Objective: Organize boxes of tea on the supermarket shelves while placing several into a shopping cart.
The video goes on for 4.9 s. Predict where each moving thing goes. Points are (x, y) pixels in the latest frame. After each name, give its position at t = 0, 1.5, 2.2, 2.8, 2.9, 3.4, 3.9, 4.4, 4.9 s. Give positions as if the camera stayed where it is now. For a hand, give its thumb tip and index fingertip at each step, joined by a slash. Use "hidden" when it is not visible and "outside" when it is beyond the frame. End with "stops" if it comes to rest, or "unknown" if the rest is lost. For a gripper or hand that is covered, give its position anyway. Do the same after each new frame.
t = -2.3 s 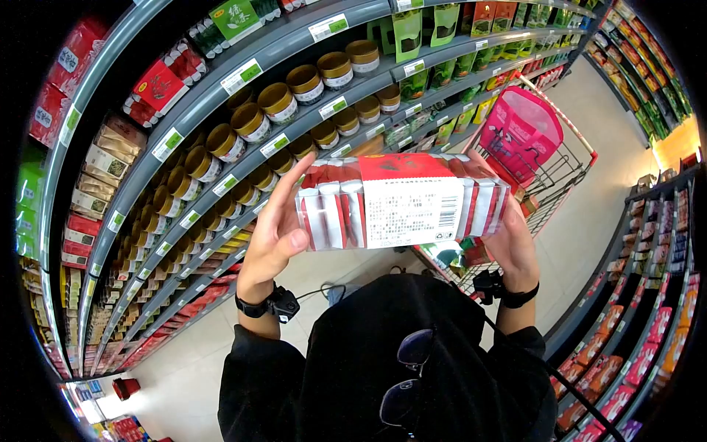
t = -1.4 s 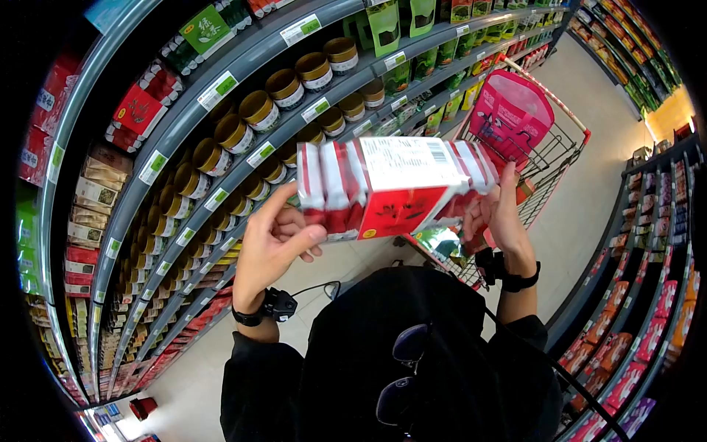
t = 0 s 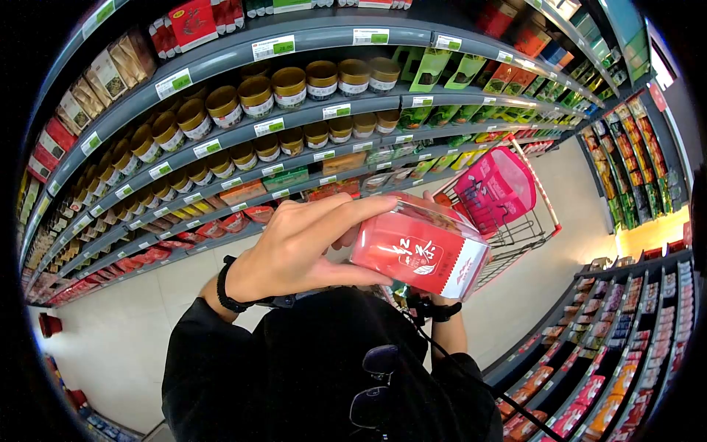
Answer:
red black-tea sachet box: (420, 245) (380, 219) (399, 249) (416, 252) (411, 253) (415, 247) (411, 247) (395, 235) (398, 236)
left hand: (380, 287)/(391, 201) (319, 218)/(330, 168) (319, 248)/(299, 174) (355, 246)/(350, 179) (359, 255)/(360, 175) (365, 273)/(389, 238) (338, 281)/(357, 222) (310, 207)/(301, 200) (310, 208)/(300, 200)
right hand: (457, 217)/(419, 196) (449, 234)/(438, 202) (477, 277)/(471, 227) (409, 294)/(463, 250) (405, 295)/(459, 254) (431, 322)/(485, 253) (483, 227)/(456, 202) (484, 261)/(461, 217) (497, 267)/(474, 219)

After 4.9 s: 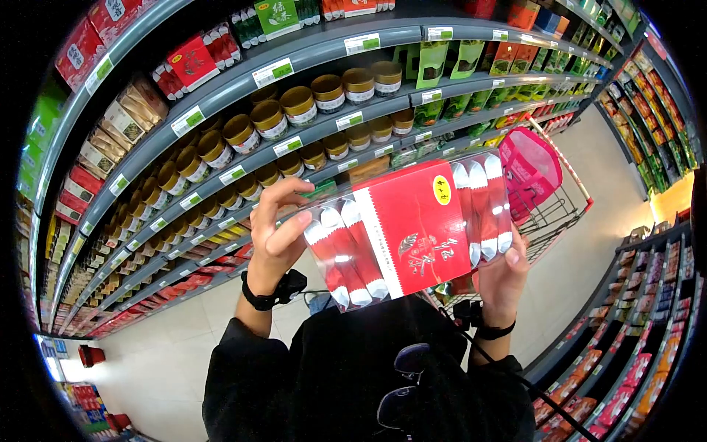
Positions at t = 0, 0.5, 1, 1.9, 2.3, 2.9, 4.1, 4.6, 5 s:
red black-tea sachet box: (407, 229) (420, 216) (417, 211) (401, 213) (397, 195) (386, 207) (385, 244) (377, 266) (389, 274)
left hand: (322, 214)/(305, 207) (313, 259)/(321, 219) (323, 284)/(317, 235) (333, 277)/(310, 228) (314, 256)/(304, 240) (294, 229)/(298, 223) (351, 268)/(355, 165) (353, 283)/(362, 183) (367, 291)/(378, 194)
right hand: (512, 248)/(488, 203) (519, 200)/(484, 180) (510, 169)/(475, 148) (481, 191)/(481, 140) (478, 202)/(476, 156) (454, 241)/(478, 175) (491, 247)/(477, 171) (476, 281)/(451, 195) (483, 292)/(473, 207)

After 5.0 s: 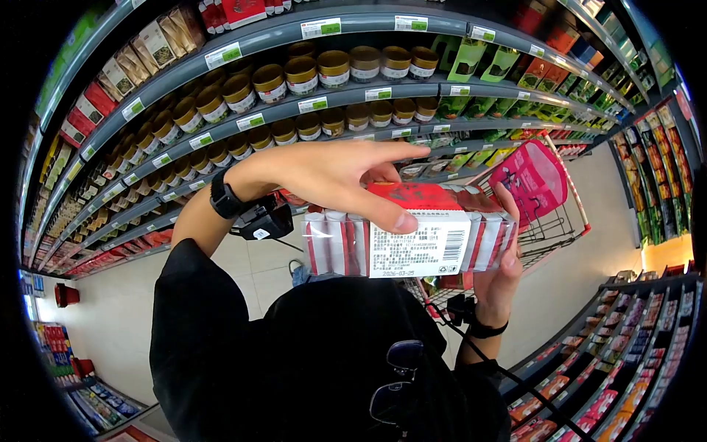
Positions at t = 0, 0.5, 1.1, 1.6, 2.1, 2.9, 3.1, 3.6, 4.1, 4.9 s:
red black-tea sachet box: (411, 230) (421, 228) (394, 176) (305, 68) outside (242, 7) stops
green tea sachet box: hidden hidden hidden hidden hidden hidden hidden (470, 208) (458, 222) (527, 186)
left hand: (400, 231)/(416, 150) (349, 174)/(376, 133) (314, 180)/(315, 120) (232, 89)/(221, 43) (198, 21)/(181, 5) (224, 37)/(212, 13) (239, 44)/(241, 24) (362, 140)/(372, 137) (411, 177)/(417, 172) (499, 165)/(497, 147)
right hand: (508, 253)/(497, 184) (518, 260)/(513, 191) (467, 231)/(481, 163) (352, 80)/(370, 45) outside (270, 5)/outside (294, 14)/outside (478, 241)/(484, 237) (470, 229)/(468, 245) (537, 217)/(543, 214)

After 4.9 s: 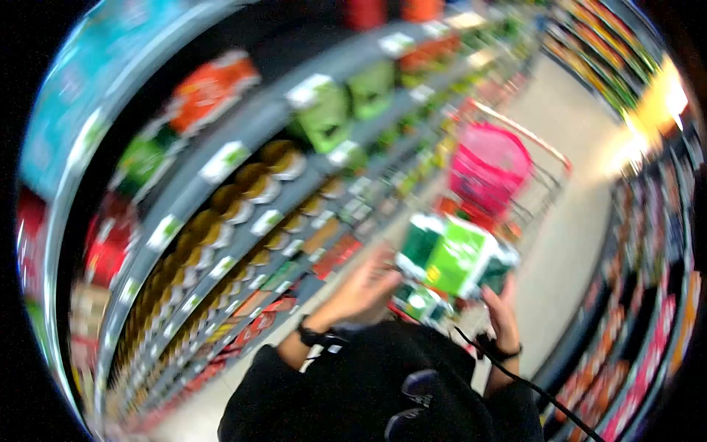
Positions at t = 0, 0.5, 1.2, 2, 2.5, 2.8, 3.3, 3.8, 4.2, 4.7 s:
green tea sachet box: (455, 257) (302, 243) (172, 215) (169, 213) (173, 222) (156, 224) (147, 152) (147, 169) (140, 171) (143, 175)
left hand: (396, 278)/(391, 245) (238, 278)/(229, 248) (123, 256)/(122, 235) (109, 278)/(128, 226) (130, 278)/(118, 242) (122, 278)/(108, 245) (126, 210)/(102, 206) (151, 221)/(129, 208) (153, 214)/(132, 203) (231, 236)/(231, 221)
right hand: (481, 289)/(496, 260) (358, 263)/(365, 222) (194, 241)/(195, 164) (225, 229)/(197, 228) (210, 184)/(225, 146) (171, 213)/(186, 171) (172, 150)/(172, 116) (172, 160)/(174, 132) (162, 171)/(161, 137) (450, 166)/(459, 144)

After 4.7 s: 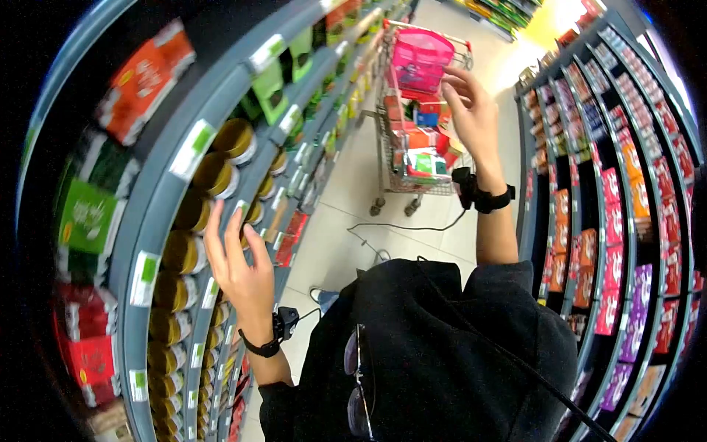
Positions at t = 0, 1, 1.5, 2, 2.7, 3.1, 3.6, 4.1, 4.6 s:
green tea sachet box: (424, 164) (416, 175) (466, 128) (473, 101) (374, 140) (244, 179) (104, 194) (94, 221) (98, 230)
left hand: (243, 228)/(237, 210) (418, 181)/(408, 176) (452, 127)/(444, 125) (430, 89)/(425, 92) (320, 227)/(290, 181) (242, 314)/(203, 292) (118, 297)/(81, 297) (108, 296)/(86, 310) (133, 281)/(103, 289)
right hand: (446, 86)/(446, 68) (429, 167)/(436, 157) (492, 122)/(487, 119) (507, 114)/(519, 101) (417, 131)/(445, 85) (337, 175)/(328, 78) (165, 155)/(151, 86) (141, 194)/(121, 137) (181, 182)/(144, 131)

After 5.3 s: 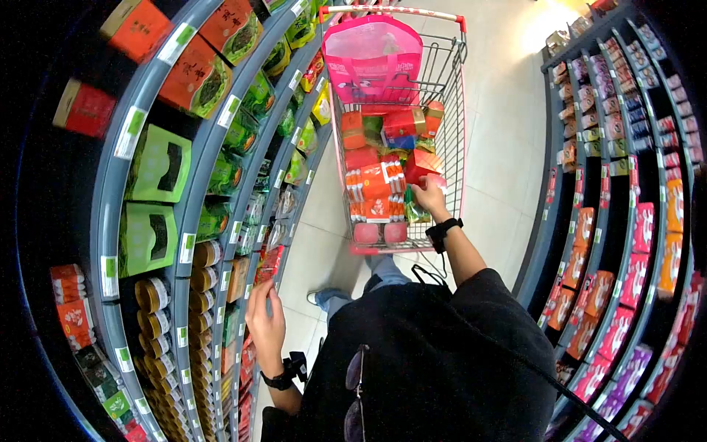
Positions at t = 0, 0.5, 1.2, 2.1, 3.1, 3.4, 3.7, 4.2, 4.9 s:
orange tea sachet box: (374, 180) (381, 178) (324, 205) (179, 358) (79, 327) (76, 329) (77, 329) (83, 331) (83, 331)
left hand: (271, 292)/(269, 283) (283, 266)/(280, 259) (268, 271)/(245, 218) (173, 391)/(147, 394) (96, 359)/(89, 366) (99, 348)/(91, 357) (96, 344)/(91, 353) (161, 320)/(150, 307) (314, 270)/(313, 260)
right hand: (411, 184)/(420, 176) (392, 168)/(399, 179) (386, 235)/(385, 163) (164, 325)/(155, 277) (77, 310)/(55, 296) (75, 316)/(55, 304) (76, 313)/(55, 294) (250, 223)/(233, 202) (385, 211)/(396, 185)

